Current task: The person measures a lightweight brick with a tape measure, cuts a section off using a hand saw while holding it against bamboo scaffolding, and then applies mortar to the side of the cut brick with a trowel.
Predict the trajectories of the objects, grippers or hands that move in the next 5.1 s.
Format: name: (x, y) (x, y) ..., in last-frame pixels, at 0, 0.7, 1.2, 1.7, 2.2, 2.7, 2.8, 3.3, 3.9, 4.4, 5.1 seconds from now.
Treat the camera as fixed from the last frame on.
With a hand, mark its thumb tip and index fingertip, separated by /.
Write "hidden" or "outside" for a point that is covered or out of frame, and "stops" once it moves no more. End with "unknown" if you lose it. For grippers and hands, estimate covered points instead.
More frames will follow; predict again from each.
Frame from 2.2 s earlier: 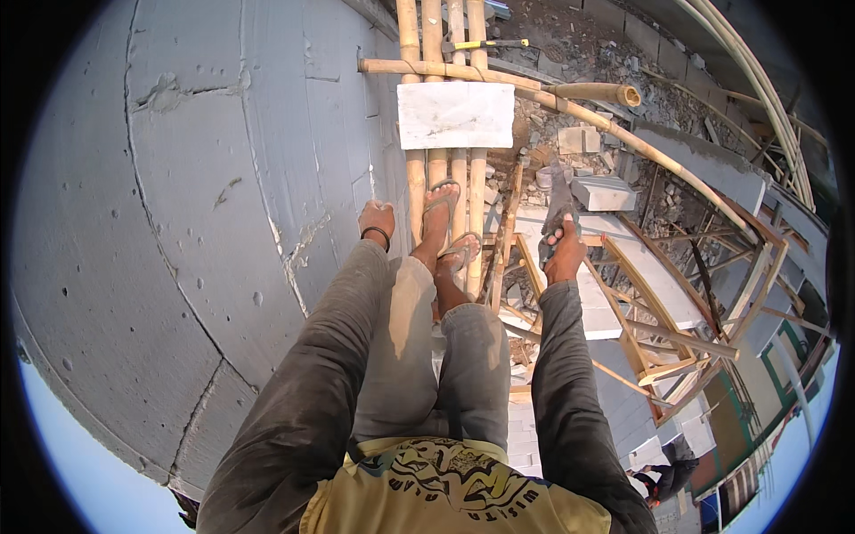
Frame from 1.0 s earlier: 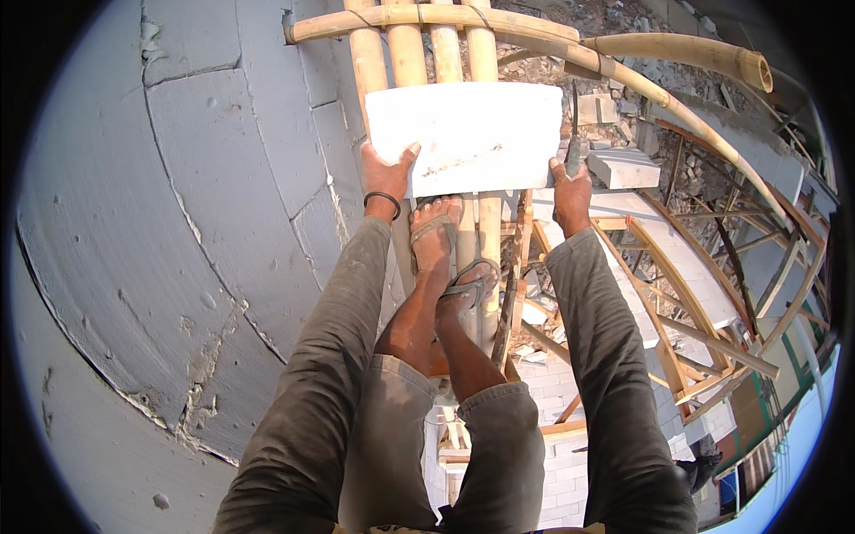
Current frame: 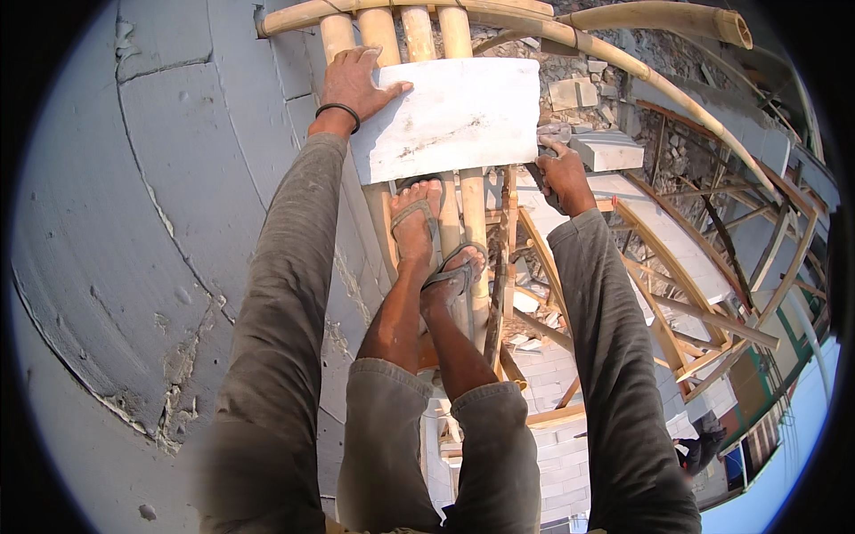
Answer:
white lightweight brick: (448, 119) (442, 128) (434, 143) (427, 130) (430, 127) (433, 126) (430, 126) (427, 125) (434, 126) (435, 125) (423, 123)
hand saw: (545, 176) (562, 181) (502, 161) (494, 168) (490, 145) (486, 130) (484, 130) (470, 104) (478, 99) (476, 95) (463, 84)
left hand: (408, 90)/(375, 50) (418, 128)/(402, 80) (433, 131)/(412, 80) (424, 104)/(416, 65) (383, 94)/(340, 93) (390, 95)/(350, 92) (386, 97)/(345, 94) (435, 75)/(420, 61) (439, 81)/(425, 76) (443, 78)/(426, 76) (435, 145)/(405, 71)
right hand: (540, 160)/(537, 143) (569, 206)/(580, 209) (511, 246)/(539, 209) (507, 276)/(532, 242) (510, 252)/(533, 216) (510, 224)/(530, 187) (511, 224)/(531, 187) (495, 164)/(517, 135) (501, 166)/(520, 133) (492, 164)/(514, 123) (479, 148)/(507, 108)

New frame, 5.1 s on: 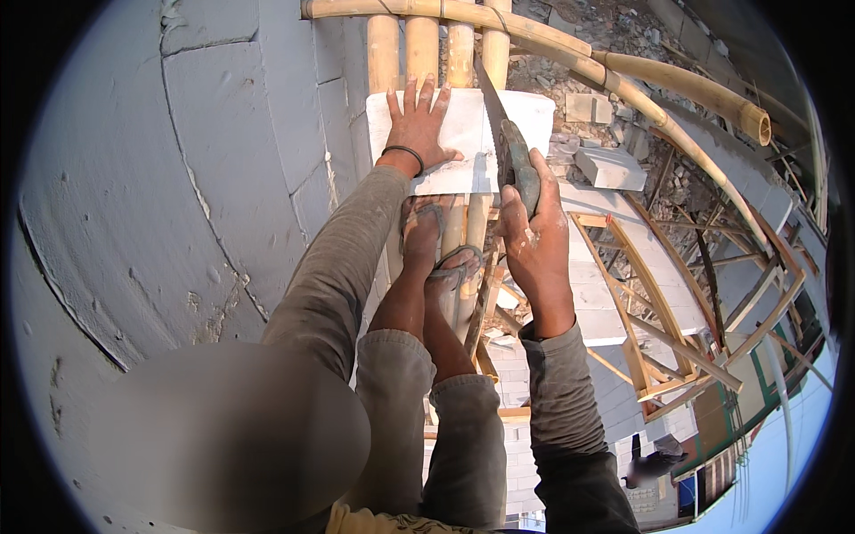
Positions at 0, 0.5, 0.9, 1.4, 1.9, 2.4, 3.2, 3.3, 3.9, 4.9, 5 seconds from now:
white lightweight brick: (454, 142) (464, 140) (466, 139) (468, 137) (456, 137) (473, 138) (475, 134) (475, 133) (452, 137) (475, 136) (460, 140)
hand saw: (502, 129) (502, 110) (506, 112) (503, 98) (490, 104) (506, 99) (506, 108) (508, 106) (484, 165) (504, 133) (491, 185)
left hand: (459, 158)/(445, 85) (468, 155)/(460, 82) (469, 154)/(462, 83) (468, 154)/(461, 83) (458, 155)/(452, 84) (470, 152)/(465, 82) unknown
right hand: (505, 191)/(534, 156) (507, 154)/(531, 121) (512, 154)/(535, 125) (505, 128)/(522, 109) (494, 117)/(509, 106) (505, 112)/(522, 104) (507, 136)/(526, 123) (505, 136)/(522, 124) (492, 188)/(513, 166) (504, 162)/(523, 144) (501, 226)/(519, 200)

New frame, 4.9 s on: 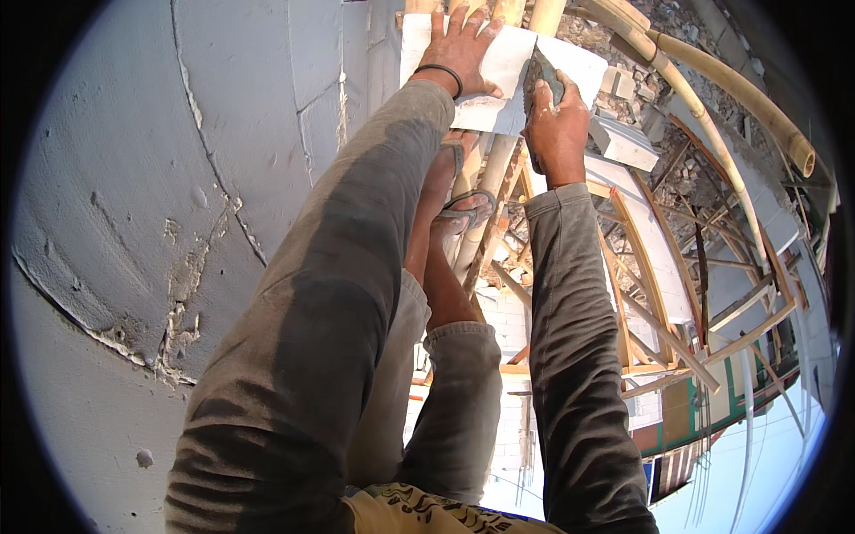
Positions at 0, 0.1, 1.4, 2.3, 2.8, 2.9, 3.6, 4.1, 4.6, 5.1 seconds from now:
white lightweight brick: (498, 76) (481, 78) (497, 77) (475, 81) (484, 76) (474, 80) (497, 81) (444, 70) (445, 64) (446, 58)
hand saw: (540, 76) (521, 127) (536, 86) (512, 163) (524, 100) (515, 120) (533, 128) (514, 191) (508, 165) (510, 169)
left hand: (488, 91)/(478, 32) (472, 91)/(462, 32) (489, 91)/(479, 29) (471, 89)/(461, 29) (464, 130)/(494, 63) (450, 131)/(485, 66) (470, 128)/(513, 65) (457, 135)/(484, 63) unknown
right hand: (537, 106)/(557, 92) (528, 173)/(548, 148) (532, 114)/(552, 99) (515, 190)/(535, 165) (520, 111)/(536, 101) (515, 149)/(533, 130) (527, 154)/(545, 137) (508, 242)/(536, 216) (484, 201)/(511, 173) (503, 198)/(525, 172)

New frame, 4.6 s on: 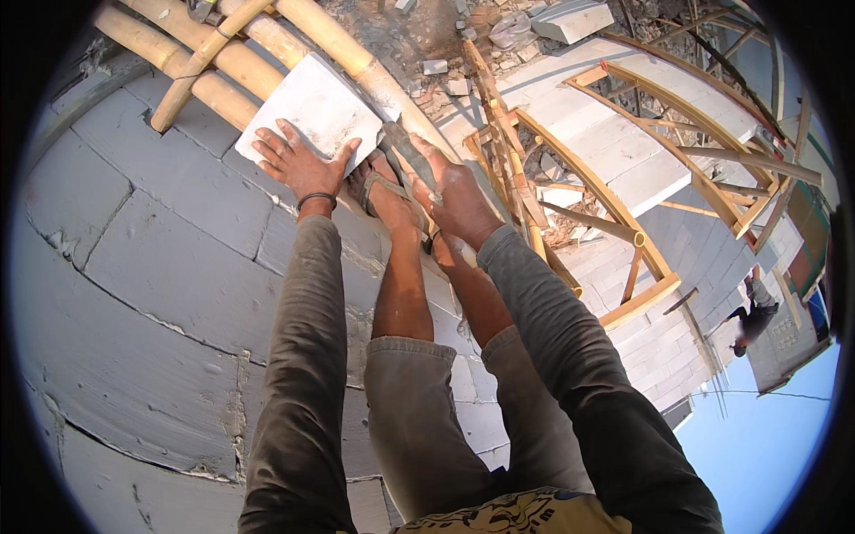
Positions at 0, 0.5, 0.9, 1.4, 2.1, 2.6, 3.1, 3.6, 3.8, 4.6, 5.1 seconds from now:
white lightweight brick: (301, 128) (295, 125) (309, 117) (290, 132) (299, 131) (289, 133) (263, 129) (274, 93) (252, 87) (266, 101) (277, 107)
hand saw: (409, 151) (398, 159) (400, 127) (395, 171) (469, 234) (503, 275) (367, 167) (388, 114) (338, 95) (332, 112) (348, 111)
right hand: (419, 200)/(419, 154) (415, 190)/(417, 146) (404, 160)/(409, 120) (420, 210)/(426, 160) (486, 283)/(492, 237) (547, 365)/(557, 322) (408, 241)/(418, 187) (414, 188)/(431, 151) (368, 165)/(386, 119) (362, 171)/(377, 126) (365, 165)/(377, 125)

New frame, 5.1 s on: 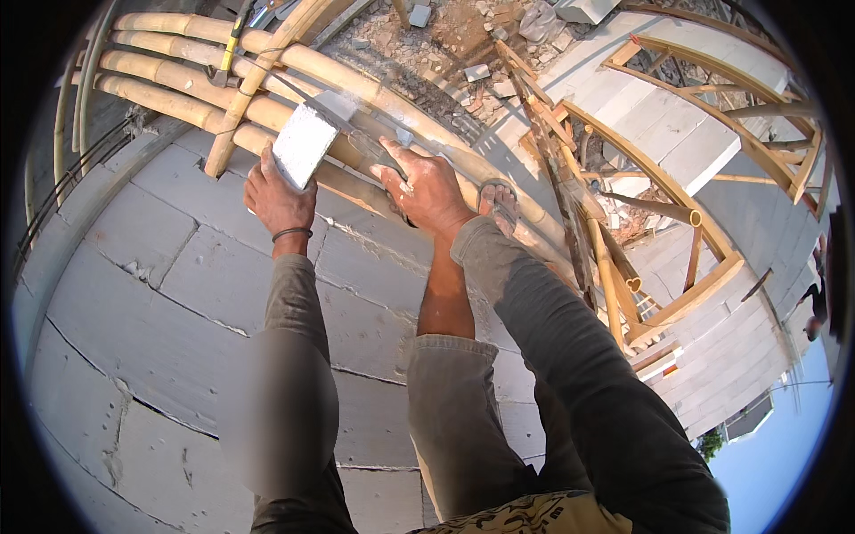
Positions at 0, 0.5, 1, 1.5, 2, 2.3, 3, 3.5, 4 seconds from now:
white lightweight brick: (310, 140) (288, 124) (284, 142) (318, 160) (358, 298) (354, 350) (331, 529) (274, 450) (214, 427)
hand saw: (358, 138) (338, 114) (403, 112) (567, 199) (603, 269) (638, 253) (694, 252) (682, 342) (672, 436)
left hand: (308, 176)/(266, 142) (275, 161)/(237, 119) (295, 172)/(252, 129) (326, 192)/(291, 162) (383, 323)/(339, 317) (382, 374)/(336, 366) (376, 530)/(286, 518) (308, 473)/(246, 461) (259, 458)/(196, 429)
right hand: (381, 180)/(388, 144) (375, 157)/(379, 123) (445, 170)/(453, 143) (609, 296)/(615, 269) (630, 339)/(633, 314) (677, 320)/(681, 312) (724, 305)/(718, 314) (671, 369)/(663, 370) (659, 450)/(655, 443)

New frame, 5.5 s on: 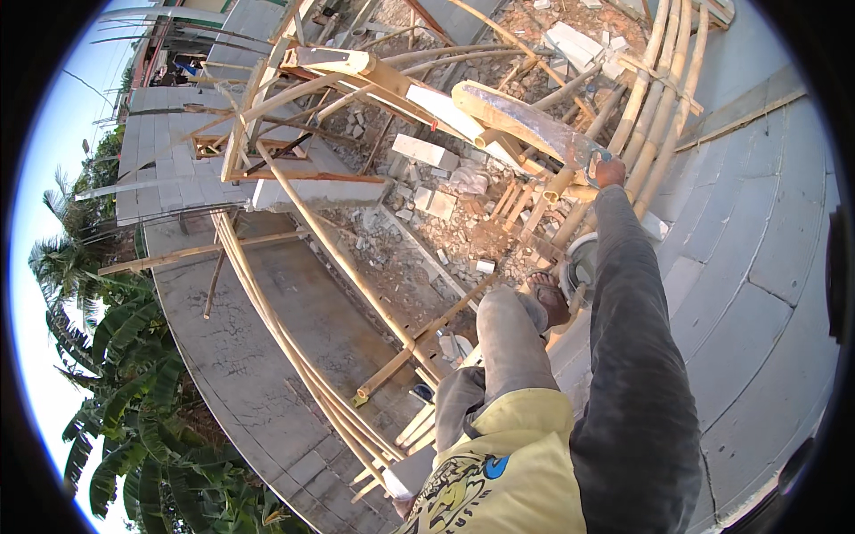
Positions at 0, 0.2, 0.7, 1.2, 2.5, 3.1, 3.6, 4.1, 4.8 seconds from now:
white lightweight brick: (412, 473) (413, 467) (430, 458) (397, 466) (368, 528) outside outside outside outside
left hand: (420, 481)/(403, 485) (425, 480)/(408, 483) (439, 470)/(422, 483) (410, 472)/(401, 483) outside outside outside outside outside
right hand: (596, 155)/(608, 157) (602, 159)/(612, 155) (615, 283)/(614, 274) (453, 273)/(457, 268) (364, 457)/(378, 448) (378, 446)/(391, 434) (372, 479)/(380, 472) (404, 506)/(411, 500) (387, 440)/(393, 438)

